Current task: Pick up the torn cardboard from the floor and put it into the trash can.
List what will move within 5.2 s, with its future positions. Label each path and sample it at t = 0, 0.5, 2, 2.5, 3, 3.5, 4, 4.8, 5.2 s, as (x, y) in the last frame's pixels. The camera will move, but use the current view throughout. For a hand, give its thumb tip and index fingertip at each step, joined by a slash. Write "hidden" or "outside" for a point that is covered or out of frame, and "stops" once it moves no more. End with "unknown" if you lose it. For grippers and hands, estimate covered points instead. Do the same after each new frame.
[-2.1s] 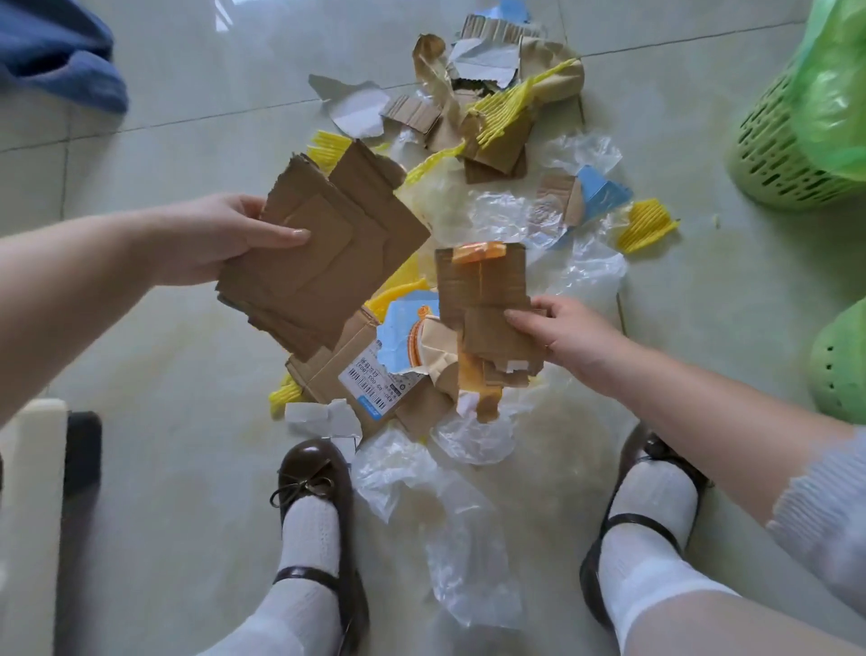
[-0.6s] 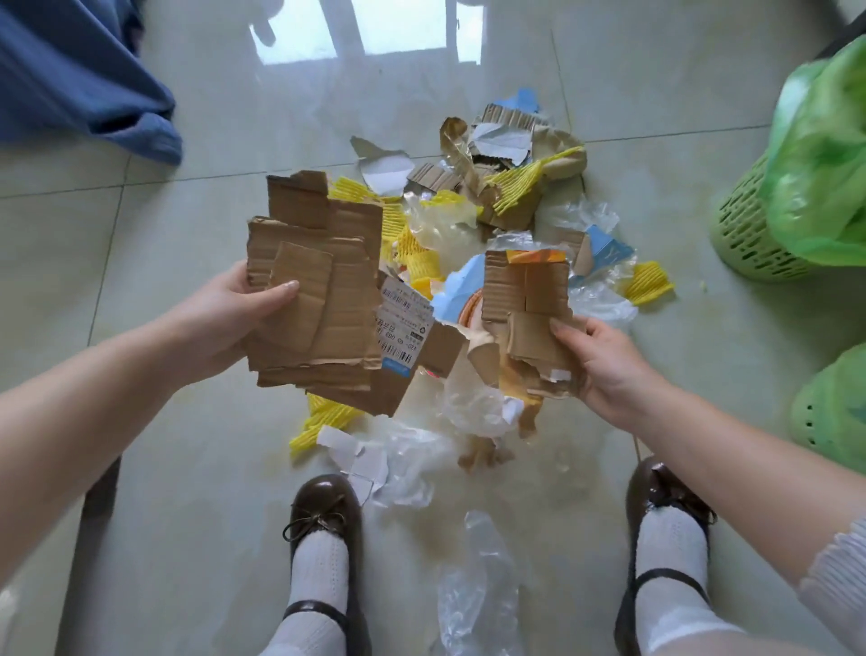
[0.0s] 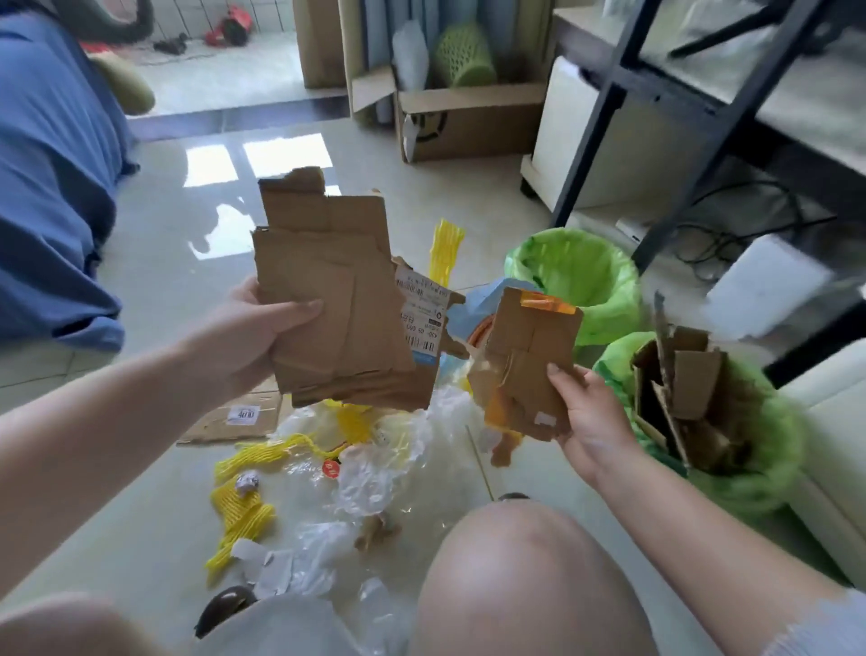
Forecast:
stack of torn cardboard pieces: (338, 298) (539, 319) (269, 361) (184, 334) (369, 288) (694, 307) (723, 358) (702, 372) (688, 369)
cardboard scraps with orange tape: (522, 363) (747, 368) (409, 315) (431, 304) (605, 295) outside (756, 393) (748, 403) (749, 390)
left hand: (321, 304)/(323, 277) (520, 322)/(530, 295) (237, 348)/(240, 306) (140, 331)/(146, 296) (354, 298)/(342, 265) (691, 314)/(694, 289) (719, 380)/(744, 357) (711, 400)/(720, 377) (638, 373)/(623, 351)
right hand: (546, 366)/(538, 361) (770, 372)/(775, 371) (425, 328)/(423, 323) (444, 314)/(439, 307) (617, 305)/(624, 295) outside (750, 393)/(736, 390) (718, 406)/(716, 391) (733, 375)/(777, 348)

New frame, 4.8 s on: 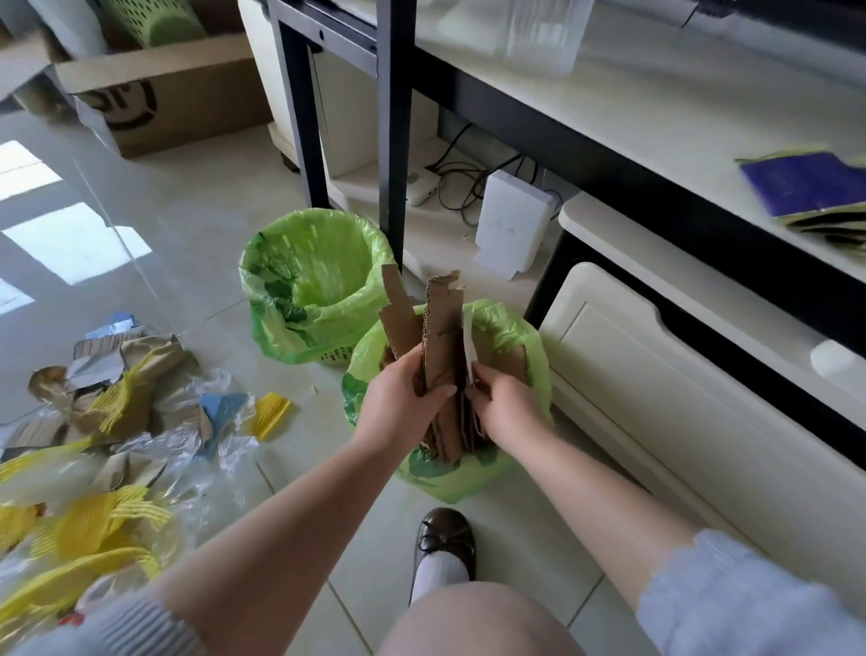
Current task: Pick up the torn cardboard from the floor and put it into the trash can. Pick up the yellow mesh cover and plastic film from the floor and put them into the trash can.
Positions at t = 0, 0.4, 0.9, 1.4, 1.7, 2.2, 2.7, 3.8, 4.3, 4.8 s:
cardboard scraps with orange tape: (494, 368) (471, 369) hidden hidden hidden hidden hidden hidden hidden hidden
yellow foam mesh strips: (56, 586) (56, 586) (56, 586) (56, 586) (56, 586) (98, 584) (50, 570) (35, 537) outside outside
yellow mesh with white plastic film: hidden hidden (91, 527) (91, 527) (91, 527) (83, 532) (134, 557) (165, 541) (128, 445) (237, 278)
left hand: (448, 388)/(451, 358) (347, 399)/(336, 370) outside outside outside (3, 636)/(54, 581) (13, 575)/outside (10, 564)/(4, 561) outside outside
right hand: (470, 381)/(472, 359) (448, 362)/(487, 313) outside (20, 537)/(20, 502) (98, 519)/(50, 523) (98, 519)/(62, 526) (141, 552)/(132, 549) (163, 552)/(148, 540) (99, 477)/(123, 464) (213, 281)/(206, 247)

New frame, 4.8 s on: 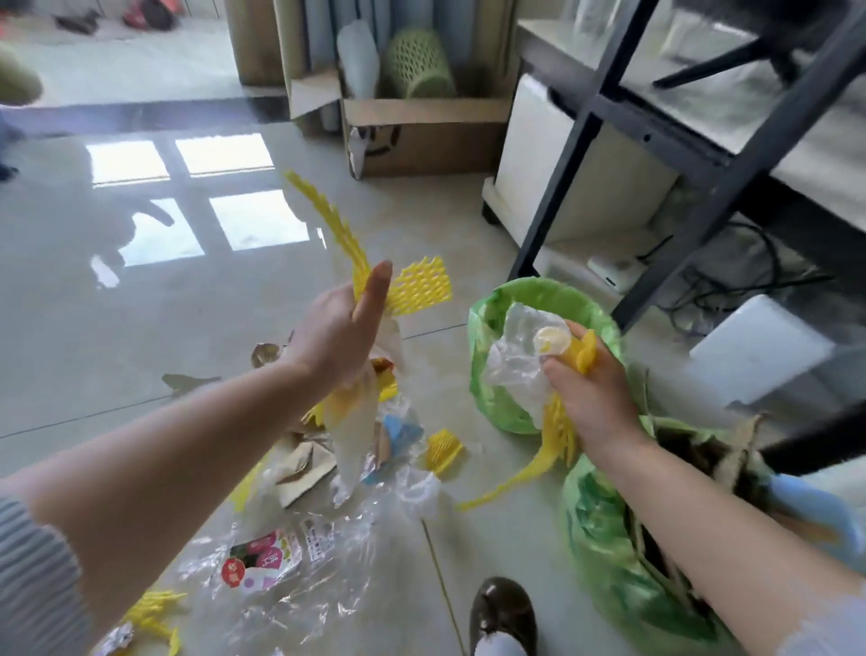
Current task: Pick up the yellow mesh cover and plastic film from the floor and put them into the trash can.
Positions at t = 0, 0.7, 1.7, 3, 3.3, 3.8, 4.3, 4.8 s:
yellow foam mesh strips: (379, 281) (529, 270) (520, 301) stops
yellow mesh with white plastic film: (555, 358) (560, 317) (552, 333) (552, 333) (552, 333) (552, 333) hidden hidden
clear plastic bag with pink label: (284, 561) (284, 561) (284, 561) (328, 505) (365, 450) (513, 371) (547, 335) (526, 355)
left hand: (389, 262)/(374, 325) (552, 271)/(540, 281) (418, 401)/(410, 377) (337, 578)/(320, 504) (399, 529)/(353, 426) (473, 374)/(498, 344) (532, 353)/(539, 301) (542, 351)/(532, 297)
right hand: (542, 359)/(542, 324) (552, 307)/(554, 315) (437, 394)/(434, 354) (387, 519)/(369, 499) (398, 457)/(393, 435) (559, 382)/(527, 362) (559, 348)/(543, 320) (534, 368)/(516, 348)

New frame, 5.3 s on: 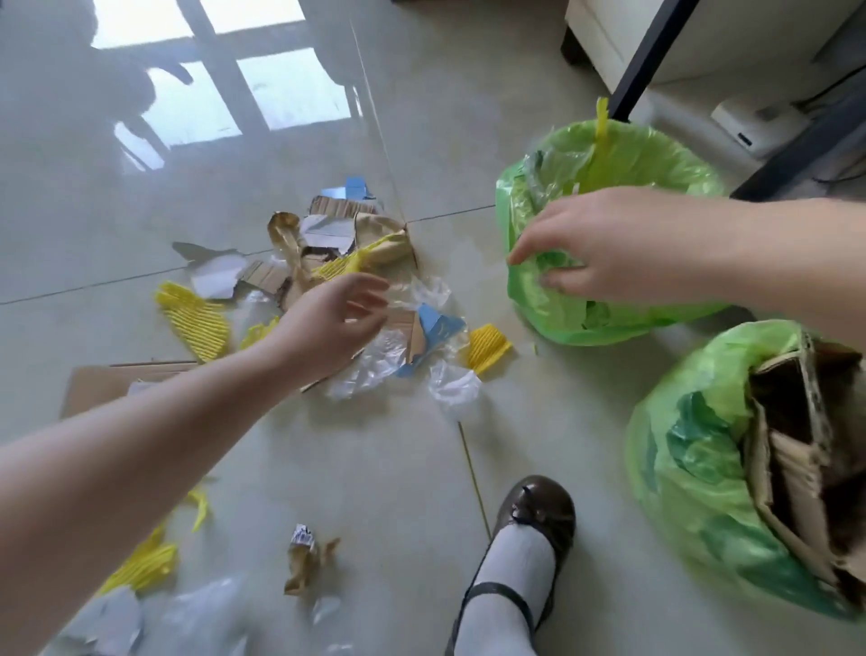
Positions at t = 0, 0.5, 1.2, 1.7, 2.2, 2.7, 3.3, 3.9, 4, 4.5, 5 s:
bunch of plastic film and yellow mesh: (372, 363) (372, 363) (372, 337) (366, 328) (301, 299) (273, 291) (256, 291) outside outside outside (39, 518)
clear film with small yellow mesh: (474, 363) (474, 363) (464, 358) (495, 356) (424, 253) (404, 276) (419, 247) (269, 300) (243, 312) (234, 393) (253, 428)
left hand: (386, 313)/(393, 290) (331, 378)/(331, 356) (355, 387)/(391, 361) (370, 344)/(380, 346) (311, 252)/(320, 249) (306, 273)/(298, 258) (303, 268)/(277, 289) (0, 340)/outside outside (44, 413)/(25, 411) (144, 536)/(180, 451)
right hand: (529, 274)/(496, 256) (463, 401)/(474, 363) (445, 379)/(463, 327) (495, 360)/(501, 351) (420, 256)/(437, 263) (407, 289)/(414, 289) (407, 254)/(424, 268) (283, 313)/(270, 309) (257, 325)/(256, 329) (240, 389)/(235, 376) (270, 398)/(261, 399)

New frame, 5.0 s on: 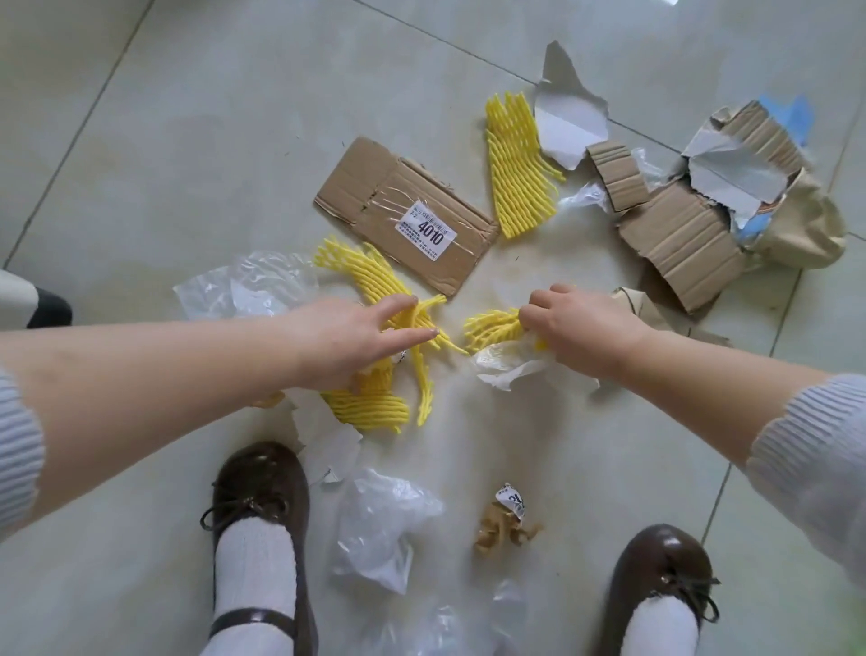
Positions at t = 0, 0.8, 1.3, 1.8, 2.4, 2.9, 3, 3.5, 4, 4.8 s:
bunch of plastic film and yellow mesh: (291, 304) (379, 290) outside hidden outside outside outside outside stops
clear film with small yellow mesh: (514, 349) (540, 344) outside hidden outside outside outside hidden hidden hidden
long translucent plastic film: (460, 625) (460, 625) (460, 625) (460, 625) (460, 625) (460, 625) (460, 625) (460, 625) (460, 625) (420, 649)
left hand: (358, 380)/(433, 320) (424, 323)/(437, 283) outside unknown
right hand: (549, 328)/(530, 317) (545, 345)/(556, 324) outside unknown

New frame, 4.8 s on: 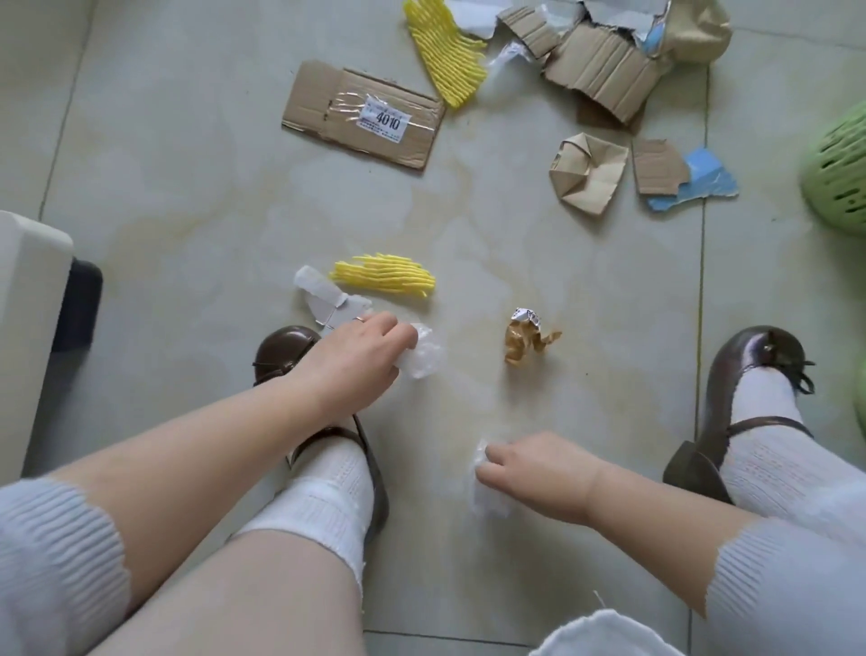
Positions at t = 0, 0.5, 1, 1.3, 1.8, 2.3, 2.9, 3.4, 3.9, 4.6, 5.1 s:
crumpled film with yellow mesh pieces: (413, 349) (367, 298) (413, 286) (416, 193) (440, 53) (467, 80) outside outside outside outside outside
long translucent plastic film: (490, 480) (513, 327) (529, 375) (531, 180) (527, 112) (529, 128) outside outside outside outside outside
left hand: (378, 363)/(400, 343) (347, 284)/(367, 267) (372, 271)/(394, 257) (414, 201)/(399, 181) (431, 54)/(428, 50) (427, 75)/(448, 60) (472, 22)/outside outside outside outside outside
right hand: (518, 468)/(500, 472) (528, 367)/(520, 331) (528, 328)/(505, 306) (543, 118)/(538, 108) (545, 93)/(530, 91) (530, 67)/(506, 36) outside outside outside outside outside

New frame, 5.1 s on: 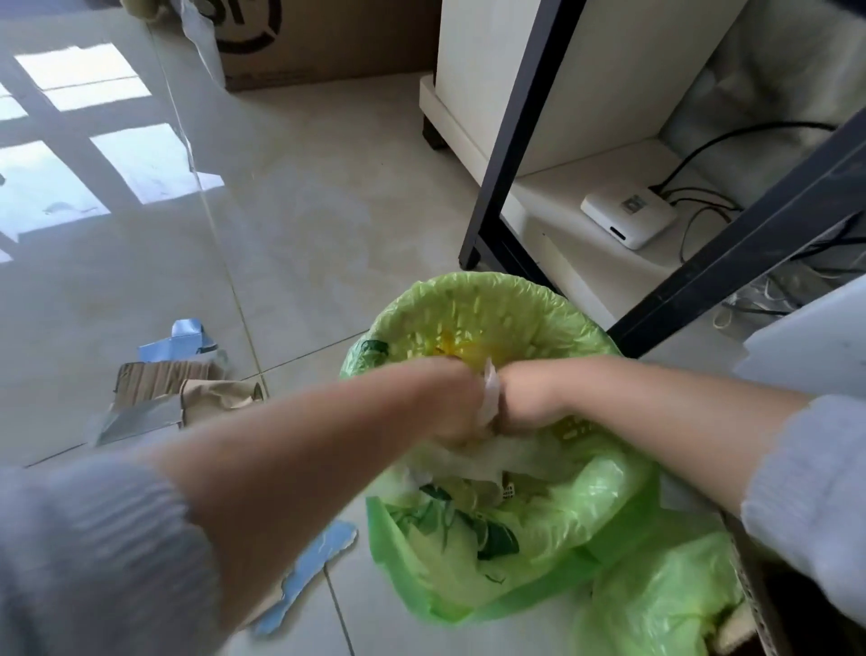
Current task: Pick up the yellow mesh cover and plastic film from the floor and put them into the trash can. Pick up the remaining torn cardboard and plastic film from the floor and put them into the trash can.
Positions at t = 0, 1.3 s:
crumpled film with yellow mesh pieces: (460, 426) (467, 403)
long translucent plastic film: (490, 406) (490, 385)
left hand: (469, 429)/(455, 412) (172, 644)/(146, 591)
right hand: (497, 428)/(495, 430) (250, 588)/(283, 536)

